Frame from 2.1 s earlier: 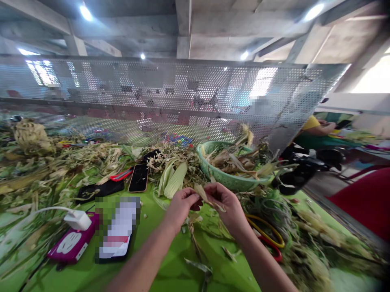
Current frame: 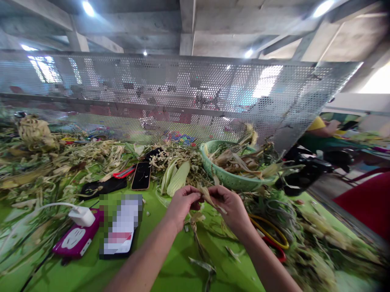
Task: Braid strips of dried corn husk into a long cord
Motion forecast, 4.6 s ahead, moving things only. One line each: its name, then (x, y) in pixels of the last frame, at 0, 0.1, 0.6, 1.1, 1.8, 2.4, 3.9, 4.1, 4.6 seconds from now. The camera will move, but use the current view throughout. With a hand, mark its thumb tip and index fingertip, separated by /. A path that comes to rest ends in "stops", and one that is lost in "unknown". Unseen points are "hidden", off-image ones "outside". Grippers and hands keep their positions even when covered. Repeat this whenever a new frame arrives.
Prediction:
right hand: (205, 195)/(205, 195) (205, 194)/(206, 196) (209, 191)/(208, 188) (208, 192)/(209, 197) (210, 193)/(210, 199) (207, 199)/(204, 195) (209, 190)/(208, 194) (210, 190)/(211, 196) (225, 188)/(225, 188)

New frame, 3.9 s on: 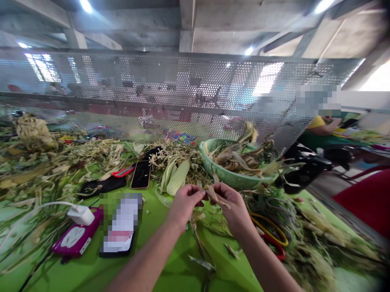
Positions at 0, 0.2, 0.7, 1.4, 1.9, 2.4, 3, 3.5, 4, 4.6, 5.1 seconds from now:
pale corn husk strip: (211, 192) (209, 189) (209, 193) (207, 195) (202, 188) (203, 189) (205, 192) (206, 190) (202, 193) (193, 182) hidden
red and yellow handled scissors: (265, 231) (265, 231) (265, 231) (251, 224) (264, 221) (252, 232) (239, 226) (237, 224) (237, 215) (266, 225) (266, 225)
left hand: (207, 192)/(205, 193) (206, 191)/(203, 191) (203, 191)/(203, 194) (202, 192)/(200, 191) (200, 189)/(199, 190) (200, 188)/(198, 189) (204, 192)/(202, 192) (204, 193)/(203, 193) (202, 190)/(200, 192) (196, 183)/(194, 186) (192, 204)/(193, 203)
right hand: (208, 189)/(208, 193) (210, 188)/(211, 194) (225, 186)/(225, 186) (265, 232)/(256, 215) (256, 222)/(250, 205) (241, 228)/(237, 211) (226, 225)/(220, 213) (223, 226)/(220, 217) (242, 212)/(234, 199) (197, 183)/(196, 183) (216, 179)/(216, 181)

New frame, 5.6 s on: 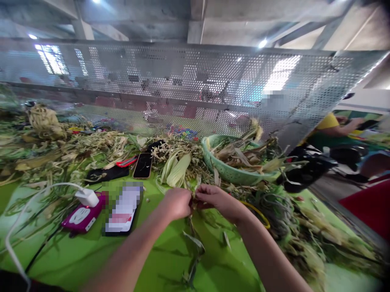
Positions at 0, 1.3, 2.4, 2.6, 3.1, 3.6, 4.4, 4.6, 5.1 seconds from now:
braided corn husk cord: (192, 223) (182, 191) (183, 198) (183, 199) (186, 202) (195, 187) (195, 192) (194, 194) (197, 191)
left hand: (189, 208)/(189, 207) (192, 176)/(188, 173) (203, 184)/(200, 180) (204, 186)/(201, 181) (206, 187)/(201, 184) (202, 184)/(198, 184) (198, 185)/(195, 185) (199, 188)/(196, 188) (201, 193)/(201, 193)
right hand: (194, 193)/(196, 198) (211, 173)/(209, 175) (204, 178)/(204, 183) (202, 181)/(205, 186) (204, 184)/(208, 188) (204, 181)/(204, 181) (232, 167)/(230, 172) (217, 172)/(216, 173) (201, 183)/(205, 188)

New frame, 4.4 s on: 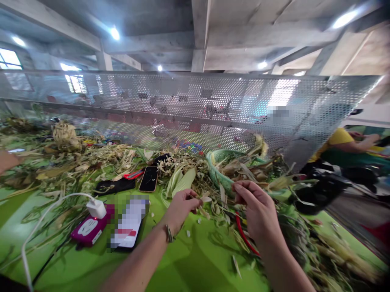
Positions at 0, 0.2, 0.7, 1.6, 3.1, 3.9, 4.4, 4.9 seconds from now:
braided corn husk cord: (200, 208) (199, 210) (202, 208) (202, 204) (191, 212) (194, 207) (198, 199) (203, 198)
left hand: (203, 202)/(200, 202) (204, 205)/(202, 204) (207, 210)/(207, 210) (205, 205)/(203, 204) (202, 195)/(200, 195) (194, 188)/(193, 190) (200, 192)/(200, 194) (205, 197)/(204, 199)
right hand: (237, 184)/(235, 189) (221, 188)/(221, 190) (206, 200)/(210, 205) (212, 193)/(210, 196) (204, 195)/(204, 192) (194, 204)/(194, 199) (206, 194)/(206, 193) (209, 194)/(209, 198)

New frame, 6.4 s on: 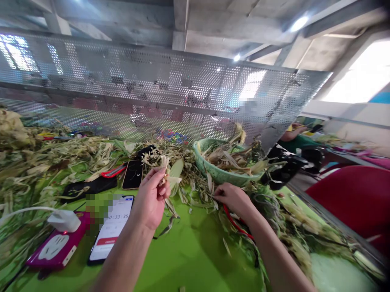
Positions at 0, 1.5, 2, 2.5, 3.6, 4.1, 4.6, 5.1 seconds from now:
braided corn husk cord: (166, 185) (184, 194) (192, 197) (187, 197) (189, 194) (195, 202) (203, 207) (191, 191)
left hand: (168, 169)/(163, 173) (188, 183)/(187, 184) (198, 190)/(195, 189) (193, 186)/(191, 187) (195, 188)/(192, 188) (200, 201)/(199, 203) (207, 203)/(204, 202) (192, 187)/(191, 189)
right hand: (218, 195)/(215, 194) (221, 179)/(222, 178) (216, 184)/(214, 180) (212, 184)/(211, 183) (201, 190)/(201, 191) (206, 196)/(203, 200) (206, 194)/(207, 197) (199, 196)/(195, 199)

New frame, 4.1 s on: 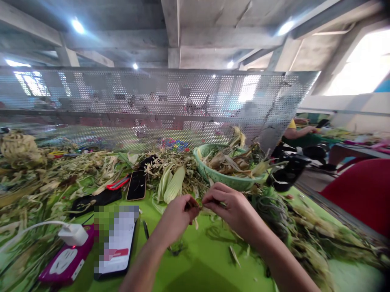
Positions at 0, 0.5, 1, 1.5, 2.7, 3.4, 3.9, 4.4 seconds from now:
braided corn husk cord: (196, 209) (204, 213) (192, 198) (192, 202) (192, 202) (199, 206) (190, 196) (191, 203)
left hand: (201, 207)/(200, 210) (206, 209)/(204, 209) (192, 194)/(191, 196) (190, 202)/(193, 202) (191, 199)/(192, 200) (202, 204)/(199, 202) (191, 195)/(192, 193) (189, 201)/(192, 202)
right hand: (206, 202)/(204, 206) (205, 200)/(207, 203) (200, 202)/(196, 206) (202, 207)/(199, 215) (199, 203)/(198, 209) (204, 197)/(205, 202) (201, 204)/(198, 210) (198, 206)/(197, 216)

